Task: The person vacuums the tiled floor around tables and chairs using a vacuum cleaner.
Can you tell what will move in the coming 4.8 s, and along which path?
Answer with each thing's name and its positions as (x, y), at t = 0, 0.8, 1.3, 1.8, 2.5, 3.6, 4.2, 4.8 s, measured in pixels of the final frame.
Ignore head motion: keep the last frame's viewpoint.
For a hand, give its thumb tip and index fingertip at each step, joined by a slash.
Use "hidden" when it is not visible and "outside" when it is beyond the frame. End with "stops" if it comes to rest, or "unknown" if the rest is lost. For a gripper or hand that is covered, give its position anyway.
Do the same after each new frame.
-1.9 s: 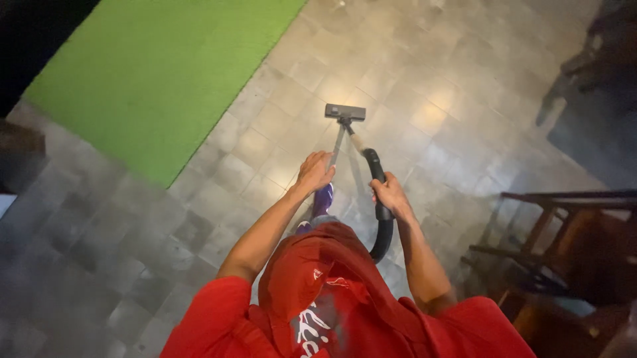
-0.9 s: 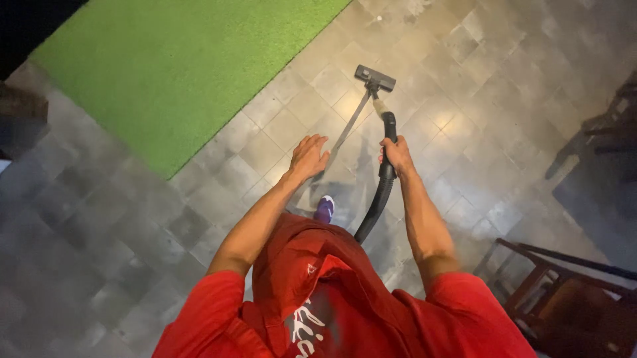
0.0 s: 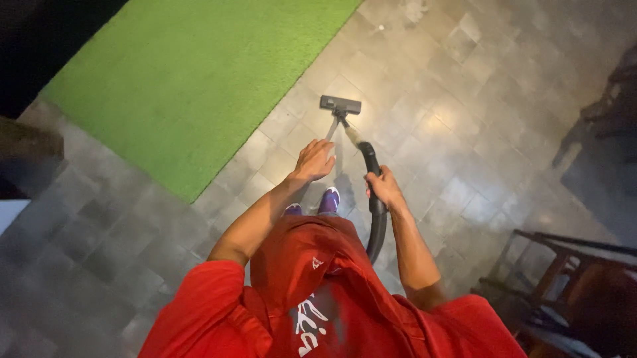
vacuum wand with black hose and floor nozzle: (364, 147) (339, 148) (361, 161) (414, 209) (378, 218) (413, 309) (367, 271) (365, 281)
left hand: (333, 158)/(331, 144) (311, 171)/(307, 156) (342, 186)/(334, 175) (389, 216)/(378, 202) (377, 248)/(362, 239) (394, 321)/(377, 312) (373, 330)/(357, 327) (378, 352)/(360, 351)
right hand: (367, 176)/(370, 174) (356, 179)/(361, 174) (386, 185)/(388, 179) (447, 230)/(444, 223) (404, 232)/(401, 224) (437, 321)/(435, 311) (388, 280)/(388, 272) (383, 288)/(382, 280)

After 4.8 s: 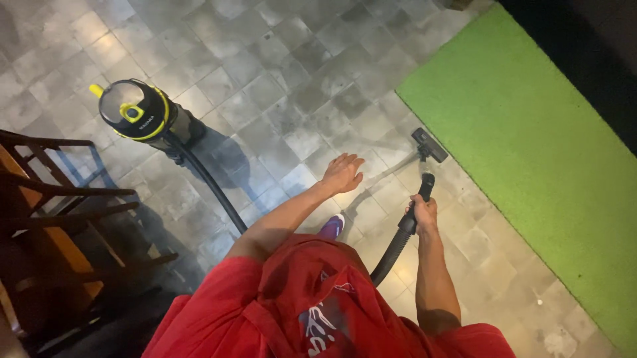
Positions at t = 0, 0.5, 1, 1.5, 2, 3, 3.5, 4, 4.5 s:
vacuum wand with black hose and floor nozzle: (427, 178) (373, 205) (384, 193) (424, 173) (415, 188) (422, 238) (467, 214) (461, 221) (416, 246)
left hand: (360, 176)/(361, 160) (309, 197)/(313, 180) (314, 190)/(317, 173) (354, 174)/(357, 158) (360, 173)/(366, 159) (392, 209)/(402, 198) (414, 199)/(421, 188) (412, 198)/(421, 189) (400, 218)/(411, 213)
right hand: (412, 196)/(416, 198) (358, 223)/(362, 226) (369, 210)/(374, 212) (412, 190)/(412, 193) (402, 209)/(403, 211) (402, 259)/(404, 262) (449, 232)/(452, 235) (444, 238)/(445, 241) (394, 268)/(393, 273)

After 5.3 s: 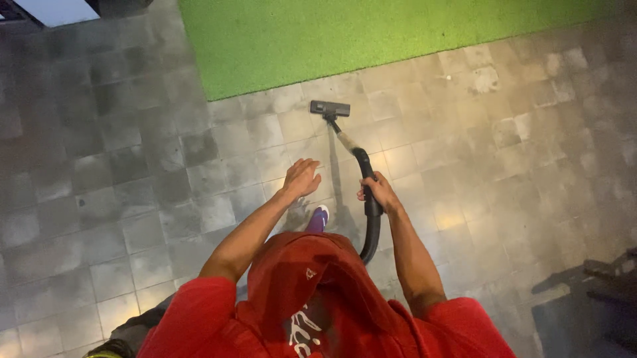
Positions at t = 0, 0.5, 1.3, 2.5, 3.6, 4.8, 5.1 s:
vacuum wand with black hose and floor nozzle: (359, 153) (377, 137) (368, 122) (343, 86) (349, 52) outside outside
left hand: (319, 176)/(317, 162) (342, 147)/(340, 133) (344, 123)/(345, 112) (331, 73)/(339, 65) (306, 54)/(313, 45) outside outside
right hand: (362, 180)/(364, 179) (381, 163)/(384, 163) (369, 150)/(371, 152) (332, 109)/(335, 113) (336, 70)/(339, 75) outside outside

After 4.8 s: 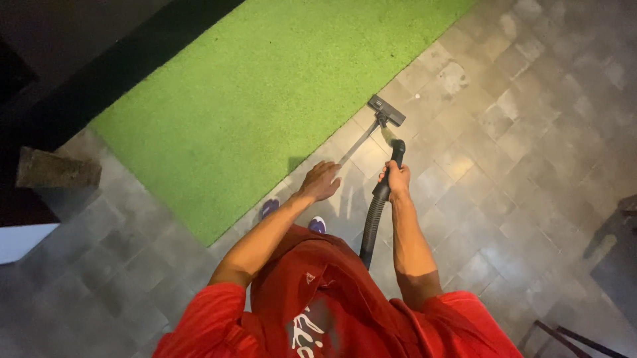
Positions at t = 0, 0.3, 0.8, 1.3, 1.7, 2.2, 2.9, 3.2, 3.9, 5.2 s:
vacuum wand with black hose and floor nozzle: (398, 146) (385, 131) (354, 136) (379, 106) (419, 71) (452, 45) (424, 82) (414, 99) (462, 69) (473, 99)
left hand: (338, 180)/(338, 166) (334, 158)/(337, 144) (316, 130)/(322, 120) (331, 111)/(337, 101) (366, 80)/(371, 68) (396, 58)/(399, 50) (399, 80)/(406, 76) (401, 90)/(409, 87) (428, 68)/(434, 62) (441, 92)/(442, 93)
right hand: (387, 162)/(392, 165) (375, 149)/(380, 152) (341, 160)/(347, 163) (364, 124)/(369, 128) (406, 87)/(411, 93) (439, 63)/(443, 69) (407, 103)/(411, 109) (397, 118)/(401, 124) (449, 87)/(447, 92) (461, 120)/(459, 127)

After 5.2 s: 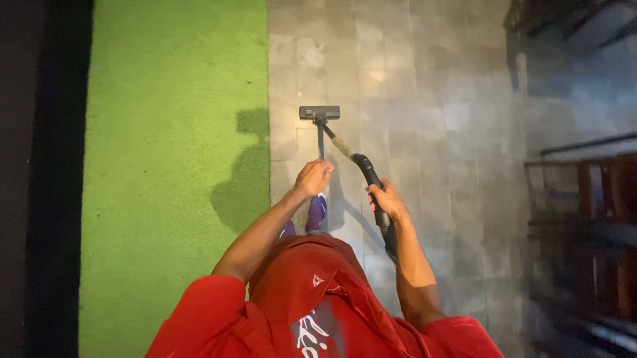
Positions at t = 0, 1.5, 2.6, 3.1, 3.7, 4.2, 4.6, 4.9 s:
vacuum wand with black hose and floor nozzle: (359, 159) (397, 96) (428, 164) (444, 98) (456, 104) (476, 165) (478, 151) (485, 112)
left hand: (329, 171)/(330, 168) (377, 144)/(379, 140) (415, 164)/(410, 161) (441, 129)/(448, 117) (449, 141)/(446, 138) (470, 163)/(471, 159) (479, 155)/(475, 151) (501, 120)/(518, 109)
right hand: (368, 188)/(370, 188) (404, 119)/(406, 118) (432, 194)/(434, 192) (448, 125)/(448, 121) (461, 129)/(462, 126) (486, 196)/(486, 190) (485, 180)/(484, 178) (489, 136)/(490, 134)

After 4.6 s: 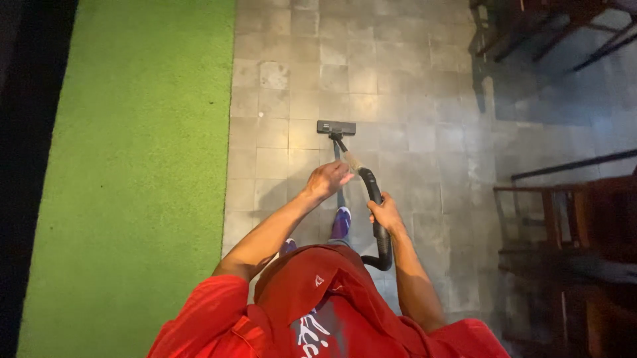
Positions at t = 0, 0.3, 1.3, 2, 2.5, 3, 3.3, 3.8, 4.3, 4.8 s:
vacuum wand with black hose and floor nozzle: (364, 173) (378, 133) (399, 111) (421, 192) (431, 146) (436, 88) (442, 88) (475, 148) (510, 191) (513, 134)
left hand: (349, 176)/(345, 172) (361, 140)/(372, 129) (393, 154)/(395, 135) (412, 202)/(415, 189) (420, 164)/(419, 152) (426, 137)/(423, 127) (432, 138)/(428, 128) (453, 168)/(450, 158) (487, 193)/(486, 183) (503, 161)/(499, 151)
right hand: (369, 203)/(374, 201) (382, 158)/(387, 155) (403, 133)/(405, 135) (431, 222)/(434, 218) (440, 168)/(439, 170) (441, 106)/(440, 109) (448, 108)/(448, 110) (485, 171)/(484, 171) (520, 219)/(519, 219) (519, 156)/(517, 158)

